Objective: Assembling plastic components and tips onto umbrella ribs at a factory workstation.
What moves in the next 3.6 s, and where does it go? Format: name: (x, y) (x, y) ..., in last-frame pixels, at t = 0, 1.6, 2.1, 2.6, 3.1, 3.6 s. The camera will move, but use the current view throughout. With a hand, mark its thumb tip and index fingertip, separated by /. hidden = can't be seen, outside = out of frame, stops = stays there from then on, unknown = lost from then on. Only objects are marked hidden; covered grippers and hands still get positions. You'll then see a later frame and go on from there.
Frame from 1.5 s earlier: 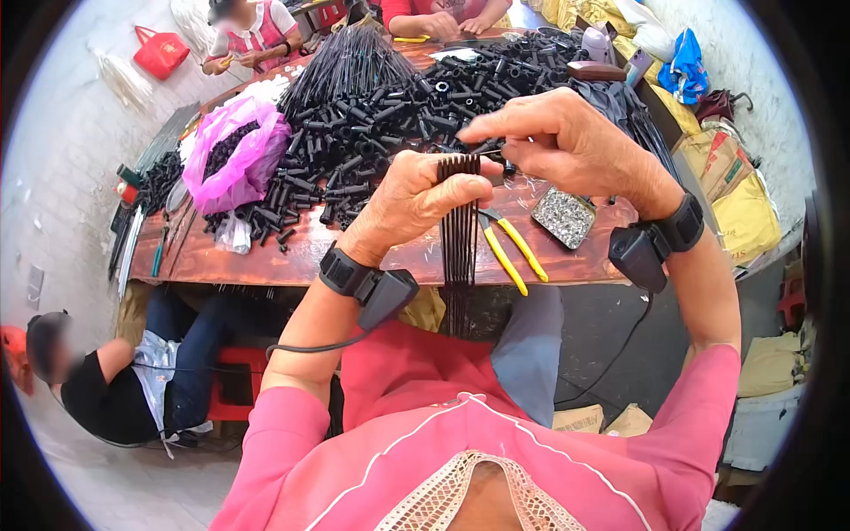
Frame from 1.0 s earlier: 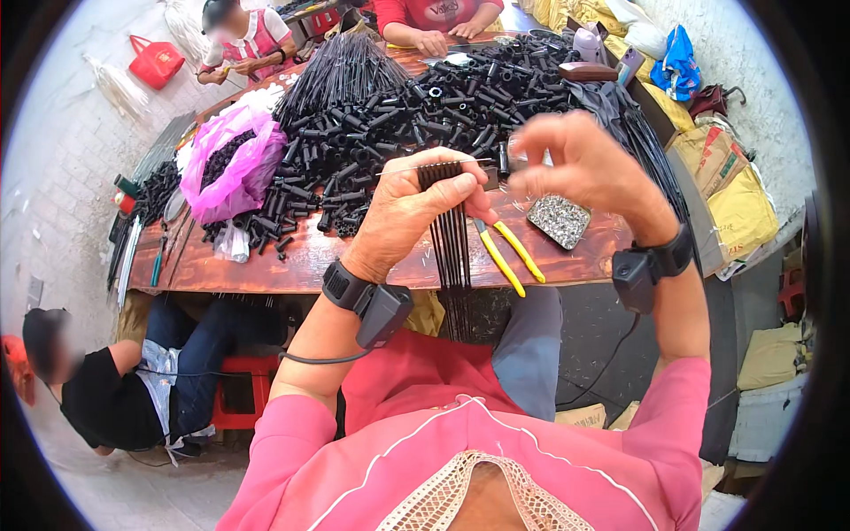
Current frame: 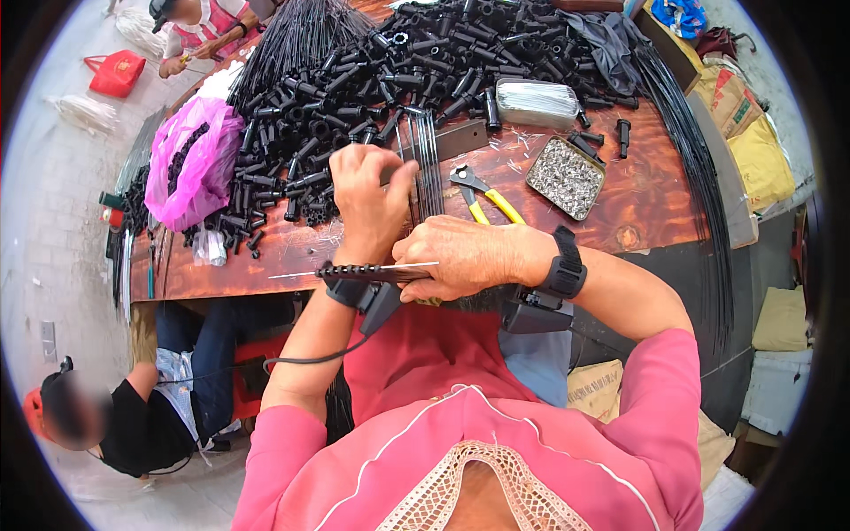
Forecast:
bundle of black umbrella ribs: (418, 265) (422, 234) (426, 266) (435, 269) (439, 258) (436, 267)
long thin metal alignment wire: (356, 271) (384, 276) (405, 362) (425, 444) (446, 356) (406, 308)
left hand: (410, 166)/(395, 161) (399, 143)/(376, 91) (445, 220)/(453, 174) (453, 203)/(433, 152) (458, 210)/(437, 157) (452, 215)/(434, 158)
right hand: (412, 301)/(415, 283) (415, 298)/(421, 281) (438, 298)/(430, 291) (440, 324)/(438, 317) (557, 94)/(555, 93) (537, 78)/(535, 76)

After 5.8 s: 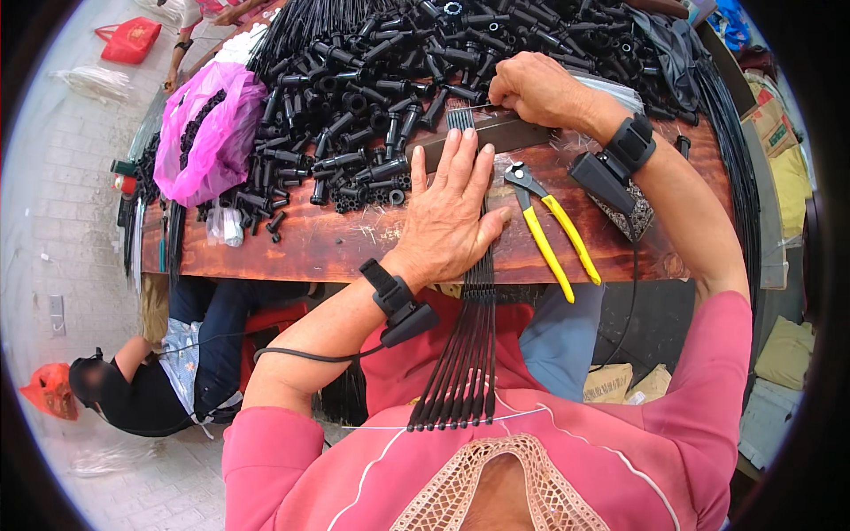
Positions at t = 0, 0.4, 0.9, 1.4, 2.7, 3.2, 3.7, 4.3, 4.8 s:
long thin metal alignment wire: (449, 423) (445, 423) (457, 409) (468, 382) hidden hidden hidden (425, 435) (431, 434)
short silver binding wire: (471, 108) (461, 108) (454, 110) (454, 114) hidden hidden hidden (457, 116) (457, 117)
right hand: (512, 101)/(501, 99) (500, 95)/(480, 94) (520, 88)/(516, 83) (611, 90)/(606, 85) (513, 114)/(493, 104) (516, 113)/(493, 105) (514, 113)/(489, 102) (521, 93)/(480, 93) (514, 101)/(474, 99)

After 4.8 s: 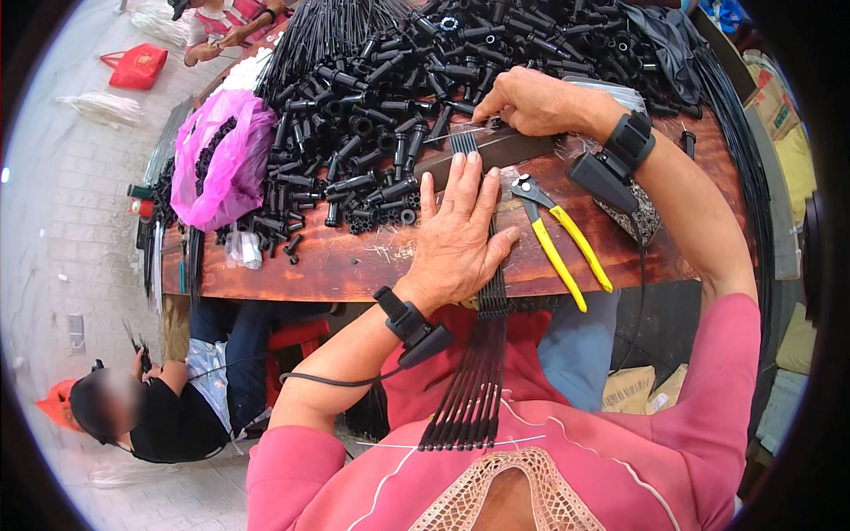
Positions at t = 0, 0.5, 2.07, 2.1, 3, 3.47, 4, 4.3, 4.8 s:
bundle of black umbrella ribs: (493, 296) (494, 296) (465, 262) (467, 240) (443, 355) (387, 285) (573, 266) (541, 333) (503, 363)
long thin metal alignment wire: (448, 445) (454, 444) (380, 202) (382, 151) hidden hidden hidden hidden hidden
short silver binding wire: (462, 133) (462, 133) hidden hidden (477, 425) (505, 323) hidden hidden hidden
short silver binding wire: (478, 142) (479, 143) hidden hidden (477, 417) (490, 319) hidden hidden hidden
right hand: (517, 113)/(478, 114) (510, 114)/(473, 114) (456, 323)/(469, 287) (446, 321)/(465, 278) (461, 150)/(497, 174) (435, 358)/(434, 278) (689, 218)/(654, 206) (540, 298)/(545, 290) (474, 339)/(477, 311)

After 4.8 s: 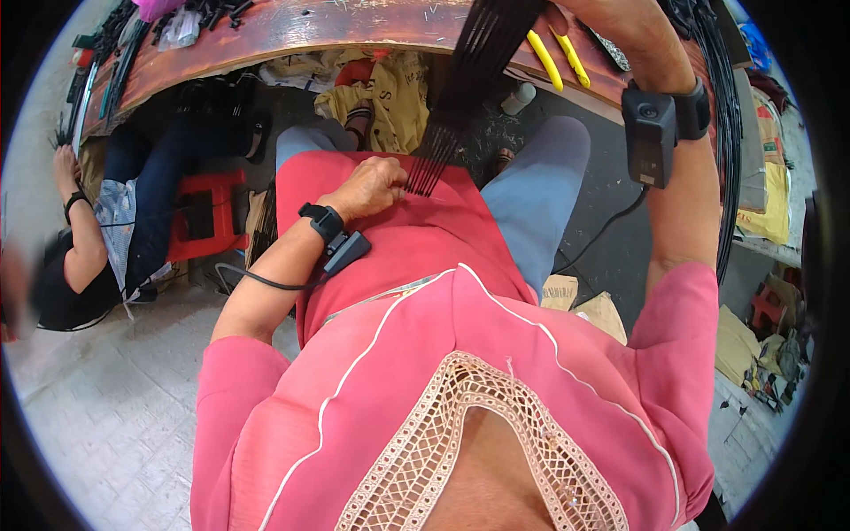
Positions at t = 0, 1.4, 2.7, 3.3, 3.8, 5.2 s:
bundle of black umbrella ribs: (494, 33) (378, 56) (424, 182) (422, 166) (428, 167) (429, 178)
right hand: outside (377, 104)/(368, 99) (403, 79)/(388, 97) (407, 77)/(396, 98) (417, 73)/(405, 98) (415, 70)/(399, 96)

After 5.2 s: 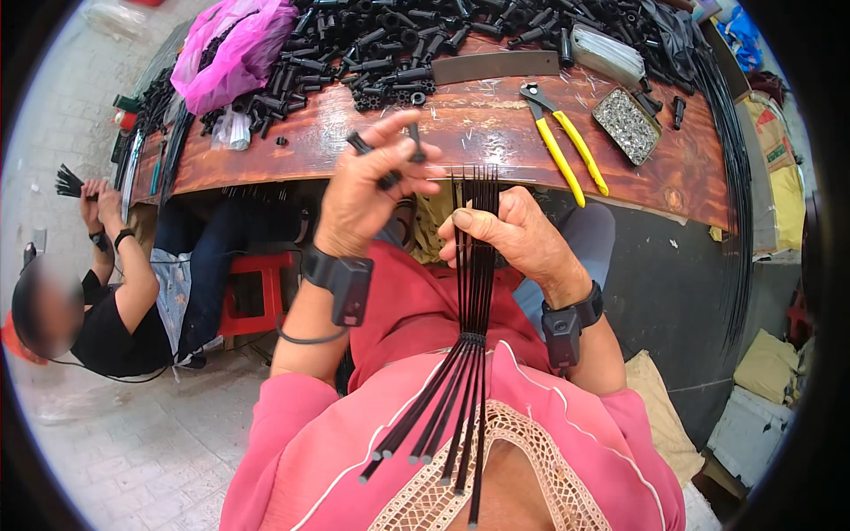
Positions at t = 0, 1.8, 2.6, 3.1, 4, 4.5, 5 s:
short black plastic notch cap: (414, 143) (429, 156) (438, 159) (438, 157) (435, 158) (436, 157) (441, 165)
black plastic flanged runner tube: (372, 158) (389, 166) (390, 169) (385, 183) (393, 185) (396, 187) (404, 188)
left hand: (401, 140)/(412, 114) (420, 160)/(422, 128) (424, 168)/(435, 135) (425, 185)/(431, 146) (428, 163)/(426, 151) (423, 161)/(425, 154) (416, 165)/(440, 155)
right hand: (459, 212)/(446, 230) (451, 217)/(441, 236) (451, 216)/(443, 236) (446, 210)/(435, 220) (451, 199)/(453, 210) (451, 193)/(454, 213) (459, 197)/(459, 213)

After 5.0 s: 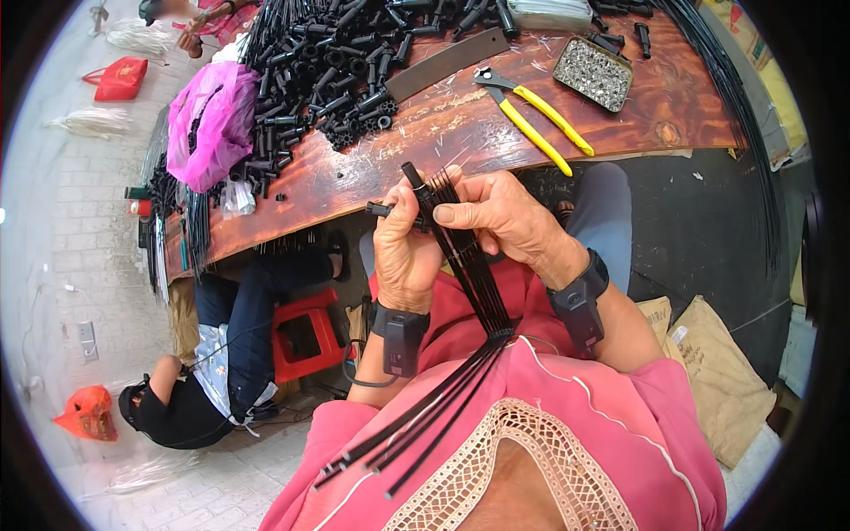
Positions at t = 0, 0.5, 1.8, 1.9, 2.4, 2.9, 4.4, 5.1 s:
short black plastic notch cap: (416, 182) (415, 181) (435, 169) (436, 164) (431, 168) (434, 176) hidden hidden
black plastic flanged runner tube: (390, 214) (386, 214) (396, 214) (400, 215) (392, 132) (405, 138) (416, 148) (411, 152)
left hand: (393, 189)/(414, 172) (392, 190)/(399, 160) (423, 200)/(417, 151) (421, 195)/(416, 162) (384, 124)/(403, 106) (402, 135)/(412, 107) (428, 189)/(426, 118) (428, 192)/(414, 125)
right hand: (438, 208)/(447, 221) (435, 212)/(445, 222) (440, 202)/(424, 178) (442, 196)/(427, 176) (442, 200)/(434, 193) (442, 197)/(435, 192) (440, 189)/(431, 183) (435, 196)/(427, 194)

